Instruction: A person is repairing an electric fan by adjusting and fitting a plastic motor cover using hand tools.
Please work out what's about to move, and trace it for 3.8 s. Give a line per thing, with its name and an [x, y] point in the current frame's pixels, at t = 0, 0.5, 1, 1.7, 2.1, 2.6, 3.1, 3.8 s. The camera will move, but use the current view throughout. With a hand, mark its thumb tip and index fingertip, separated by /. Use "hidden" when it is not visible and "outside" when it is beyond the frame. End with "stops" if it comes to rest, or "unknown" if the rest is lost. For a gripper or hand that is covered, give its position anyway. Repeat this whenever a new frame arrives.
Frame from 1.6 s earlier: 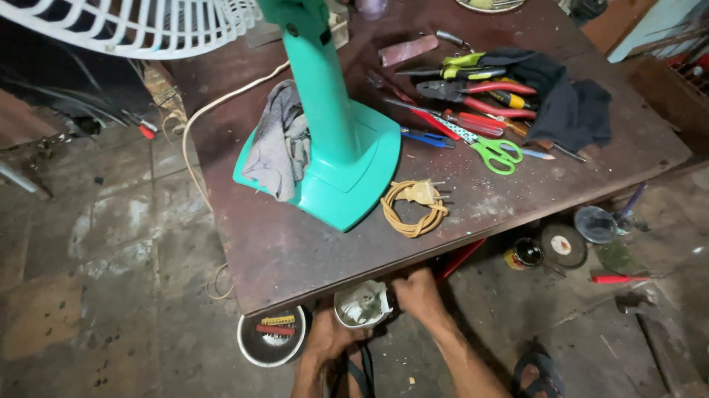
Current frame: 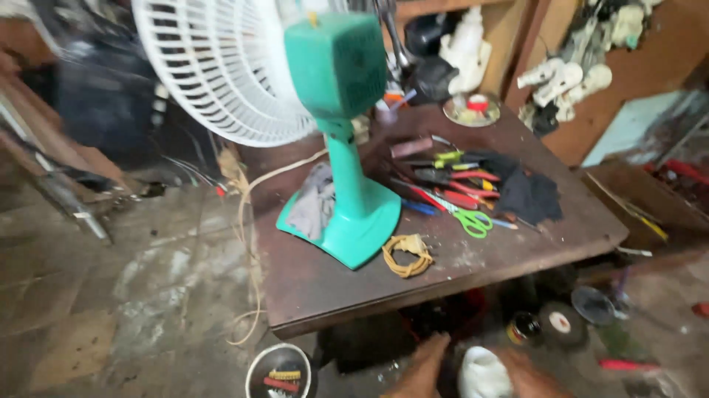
green plastic motor cover: [337, 62] [337, 62] [337, 62] [326, 60] outside [473, 188] [476, 218] [507, 230]
green table fan with white grille: [339, 144] [339, 144] [339, 144] [339, 144] [339, 144] [339, 144] [339, 144] [322, 101]
left hand: [458, 362]/[446, 337] [496, 397]/[490, 352] [503, 373]/[508, 342] [363, 288]/[353, 280] [344, 292]/[342, 274] [334, 278]/[329, 259] [363, 208]/[309, 173] [355, 157]/[333, 152]

